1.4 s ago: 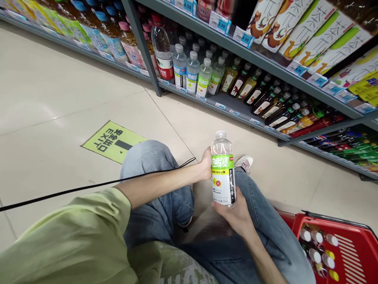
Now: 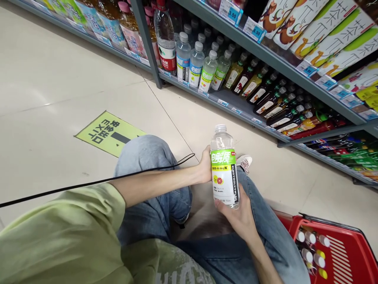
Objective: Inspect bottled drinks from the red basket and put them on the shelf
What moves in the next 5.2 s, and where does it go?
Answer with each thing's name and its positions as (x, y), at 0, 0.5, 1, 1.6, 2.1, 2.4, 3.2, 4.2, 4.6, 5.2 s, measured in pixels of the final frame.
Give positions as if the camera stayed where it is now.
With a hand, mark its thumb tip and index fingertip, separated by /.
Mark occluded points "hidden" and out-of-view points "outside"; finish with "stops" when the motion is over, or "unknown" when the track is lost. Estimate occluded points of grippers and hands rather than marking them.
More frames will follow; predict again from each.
clear electrolyte drink bottle with green label: (224, 168) (225, 176) (223, 174) (224, 168) (225, 171) (224, 172) stops
left hand: (217, 147)/(227, 150) (224, 149)/(240, 152) (224, 150)/(233, 150) (223, 151)/(233, 151) (221, 151)/(233, 153) (222, 151)/(233, 153) (219, 152)/(231, 154) (220, 153)/(231, 156) stops
right hand: (217, 198)/(226, 180) (239, 207)/(212, 188) (237, 203)/(213, 188) (217, 200)/(232, 179) (218, 202)/(230, 180) (216, 203)/(224, 185) (214, 205)/(223, 190) (214, 205)/(223, 189) (215, 204)/(228, 184) (215, 203)/(224, 190)

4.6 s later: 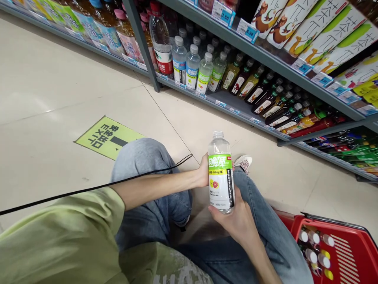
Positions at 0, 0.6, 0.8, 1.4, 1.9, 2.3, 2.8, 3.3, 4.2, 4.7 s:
right hand: (213, 206)/(226, 185) (213, 205)/(223, 191) (213, 205)/(223, 191) (213, 205)/(223, 192) stops

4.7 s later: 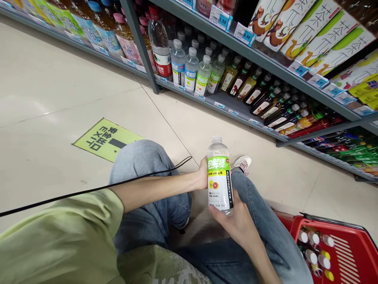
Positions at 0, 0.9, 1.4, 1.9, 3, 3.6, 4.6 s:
left hand: (217, 157)/(227, 161) (219, 148)/(238, 157) (222, 155)/(233, 157) (220, 156)/(229, 157) (219, 157)/(230, 160) (220, 155)/(230, 161) (221, 156)/(230, 163)
right hand: (212, 207)/(220, 196) (229, 216)/(209, 194) (215, 214)/(217, 196) (213, 210)/(232, 185) (211, 212)/(227, 186) stops

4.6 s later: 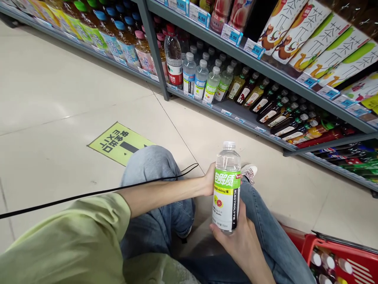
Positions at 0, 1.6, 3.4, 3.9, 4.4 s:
clear electrolyte drink bottle with green label: (226, 189) (230, 188) (224, 96) (222, 93) (222, 92)
left hand: (229, 164)/(237, 172) (240, 150)/(239, 152) (235, 94)/(232, 85) (228, 87)/(228, 80) (229, 91)/(229, 81)
right hand: (216, 223)/(233, 197) (224, 214)/(241, 194) unknown

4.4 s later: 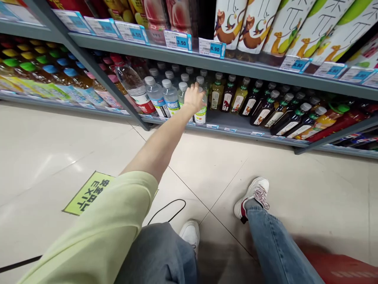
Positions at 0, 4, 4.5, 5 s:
right hand: (234, 228)/(226, 210) outside outside outside

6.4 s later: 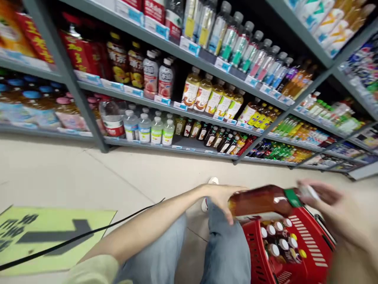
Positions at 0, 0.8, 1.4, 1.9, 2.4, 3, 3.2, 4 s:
dark red tea bottle with white label: (269, 203) (222, 172) (219, 167) (215, 161) (220, 164) stops
left hand: (233, 224)/(251, 191) (222, 176)/(222, 174) (216, 175)/(220, 165) (214, 170)/(216, 161) (218, 175)/(220, 163) (218, 172)/(220, 163) (218, 172)/(220, 163) (217, 167)/(221, 162)

